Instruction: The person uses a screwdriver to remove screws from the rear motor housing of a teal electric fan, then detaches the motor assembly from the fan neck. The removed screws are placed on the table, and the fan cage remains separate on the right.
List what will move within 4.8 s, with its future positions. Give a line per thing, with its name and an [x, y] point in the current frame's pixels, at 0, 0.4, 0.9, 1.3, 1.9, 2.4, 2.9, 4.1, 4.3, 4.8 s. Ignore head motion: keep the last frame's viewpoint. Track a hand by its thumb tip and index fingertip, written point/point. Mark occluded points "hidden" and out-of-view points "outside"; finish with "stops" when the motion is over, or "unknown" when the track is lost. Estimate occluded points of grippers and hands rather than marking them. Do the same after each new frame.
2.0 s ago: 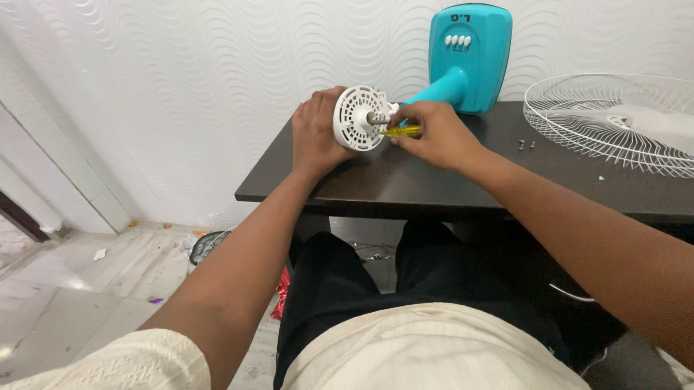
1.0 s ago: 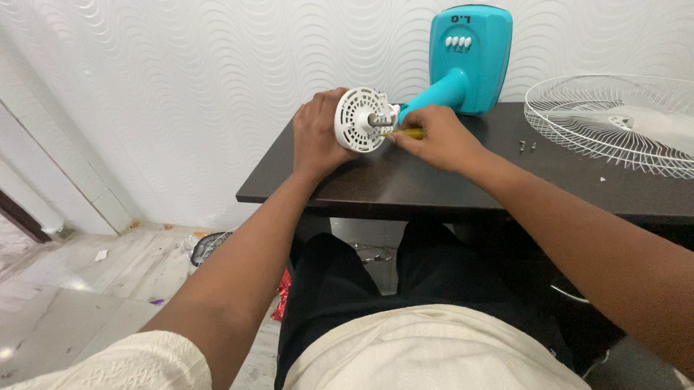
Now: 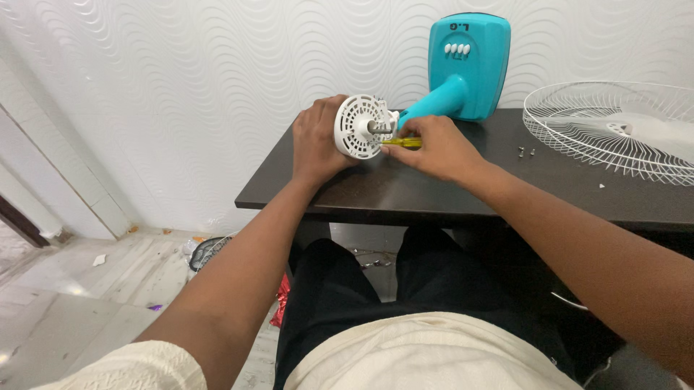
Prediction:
yellow-handled screwdriver: [397, 142] [399, 141] [399, 143] [402, 147] [385, 154] [385, 154] [387, 142] [399, 139] stops
right hand: [385, 150]/[401, 142] [388, 150]/[402, 143] [396, 145]/[404, 146] [393, 151]/[400, 152] [390, 151]/[384, 165] [387, 160]/[384, 157] [392, 142]/[389, 145] [388, 142]/[398, 144] [387, 145]/[392, 139] [387, 142]/[390, 138]

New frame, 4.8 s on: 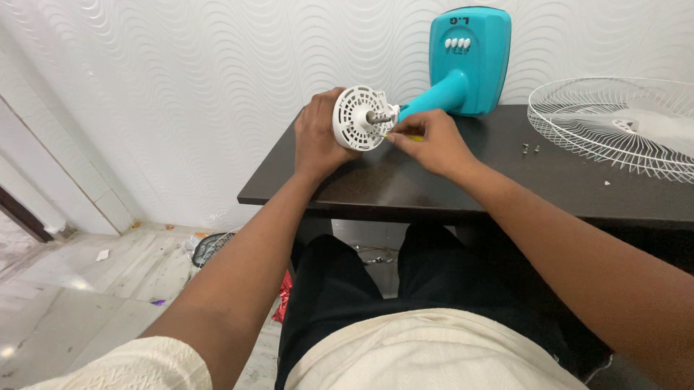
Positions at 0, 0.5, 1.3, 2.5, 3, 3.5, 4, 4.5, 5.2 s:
yellow-handled screwdriver: [403, 138] [402, 137] [397, 136] [389, 147] [389, 146] [387, 146] [391, 143] [404, 143] [409, 144]
right hand: [389, 138]/[393, 134] [393, 145]/[395, 145] [370, 139]/[375, 132] [391, 151]/[391, 148] [393, 141]/[392, 148] [390, 142]/[399, 148] [395, 138]/[402, 141] [393, 148]/[396, 136] [393, 149]/[402, 145]

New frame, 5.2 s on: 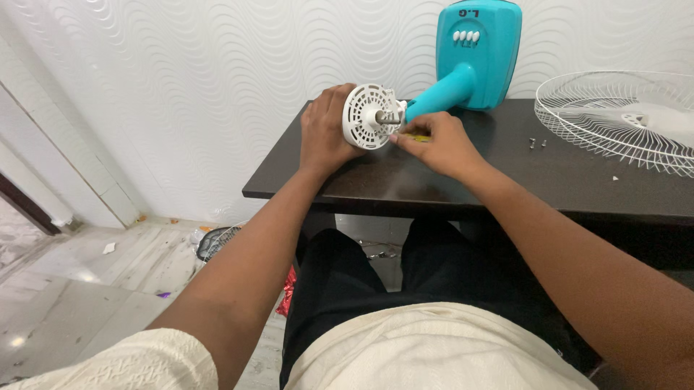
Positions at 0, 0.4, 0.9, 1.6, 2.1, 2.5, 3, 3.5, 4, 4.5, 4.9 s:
yellow-handled screwdriver: [414, 138] [410, 141] [414, 129] [403, 128] [404, 126] [407, 143] [399, 142] stops
teal fan body with white motor housing: [419, 106] [419, 106] [419, 100] [440, 85] [443, 83] [420, 109] stops
right hand: [398, 143]/[407, 139] [404, 149]/[404, 134] [400, 135]/[401, 126] [401, 134]/[400, 127] [408, 131]/[402, 122] [383, 156]/[396, 152] [380, 149]/[389, 138] [379, 150]/[385, 143] [376, 152]/[390, 136] [379, 148]/[389, 137] [380, 148]/[387, 142]

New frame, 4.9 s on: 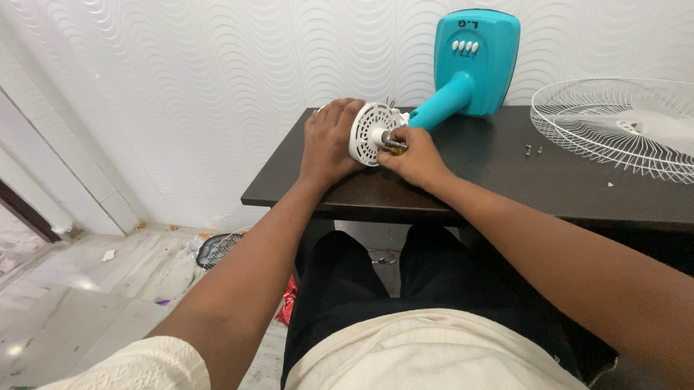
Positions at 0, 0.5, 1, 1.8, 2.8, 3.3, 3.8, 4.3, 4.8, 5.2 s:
yellow-handled screwdriver: [395, 151] [399, 149] [397, 150] [419, 153] [488, 138] [577, 107] [533, 125] [531, 128] [537, 106] [436, 141]
small metal screw: hidden hidden hidden [406, 158] [470, 151] [540, 129] [527, 141] stops
left hand: [375, 157]/[362, 103] [373, 157]/[359, 102] [373, 157]/[361, 102] [373, 160]/[362, 102] [421, 131]/[438, 104] [487, 170]/[491, 151] [488, 174]/[492, 153] [488, 175]/[490, 154] [492, 159]/[492, 147] [372, 130]/[358, 85]
right hand: [380, 155]/[386, 149] [380, 153]/[389, 143] [379, 154]/[385, 148] [414, 170]/[423, 162] [472, 143]/[473, 143] [543, 124]/[544, 121] [535, 140]/[527, 136] [536, 143]/[527, 140] [519, 126]/[520, 119] [417, 149]/[423, 158]

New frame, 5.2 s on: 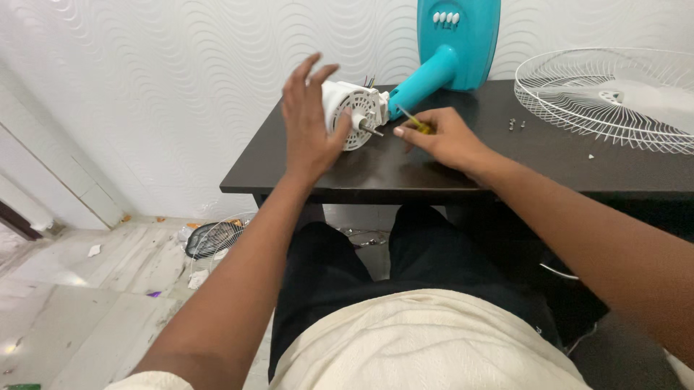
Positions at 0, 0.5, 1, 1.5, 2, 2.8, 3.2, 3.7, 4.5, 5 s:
yellow-handled screwdriver: [416, 122] [389, 124] [395, 123] [386, 139] [408, 116] [390, 112] [393, 107] [395, 106] [393, 106] [355, 131]
left hand: [350, 113]/[333, 66] [355, 160]/[314, 82] [357, 141]/[325, 80] [352, 150]/[320, 75] [352, 129]/[317, 71] [347, 148]/[332, 76] [322, 114]/[319, 106] [336, 118]/[322, 112] [338, 116]/[319, 112] [306, 133]/[299, 99]
right hand: [397, 132]/[404, 140] [372, 121]/[381, 136] [370, 125]/[372, 106] [362, 142]/[350, 99] [383, 114]/[380, 98] [365, 129]/[383, 109] [368, 127]/[378, 116] [366, 127]/[376, 118] [364, 127]/[374, 118] [354, 134]/[372, 132]

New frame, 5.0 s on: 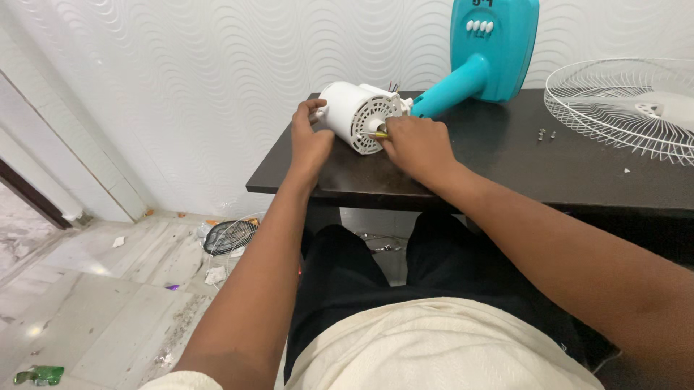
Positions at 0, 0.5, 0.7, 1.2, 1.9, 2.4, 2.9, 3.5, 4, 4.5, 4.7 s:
yellow-handled screwdriver: [377, 134] [382, 83] [402, 52] [410, 82] [382, 128] [367, 118] [386, 118] [442, 64] [405, 110] [437, 78] [442, 82]
teal fan body with white motor housing: [426, 103] [440, 90] [451, 69] [434, 76] [425, 97] [418, 92] [394, 84] [402, 97] [391, 97] [398, 101] [396, 103]
left hand: [329, 135]/[323, 102] [361, 153]/[292, 99] [355, 134]/[289, 105] [320, 84]/[350, 88] [336, 87]/[339, 99] [337, 87]/[333, 102] [341, 90]/[328, 104] [347, 90]/[327, 107] [350, 91]/[333, 100] [394, 98]/[375, 76] [407, 147]/[388, 87]
right hand: [376, 138]/[394, 136] [374, 98]/[384, 111] [386, 77]/[399, 90] [389, 87]/[396, 108] [372, 126]/[391, 89] [369, 126]/[387, 99] [383, 127]/[394, 93] [424, 66]/[431, 71] [392, 114]/[399, 94] [428, 66]/[429, 80] [424, 83]/[431, 97]

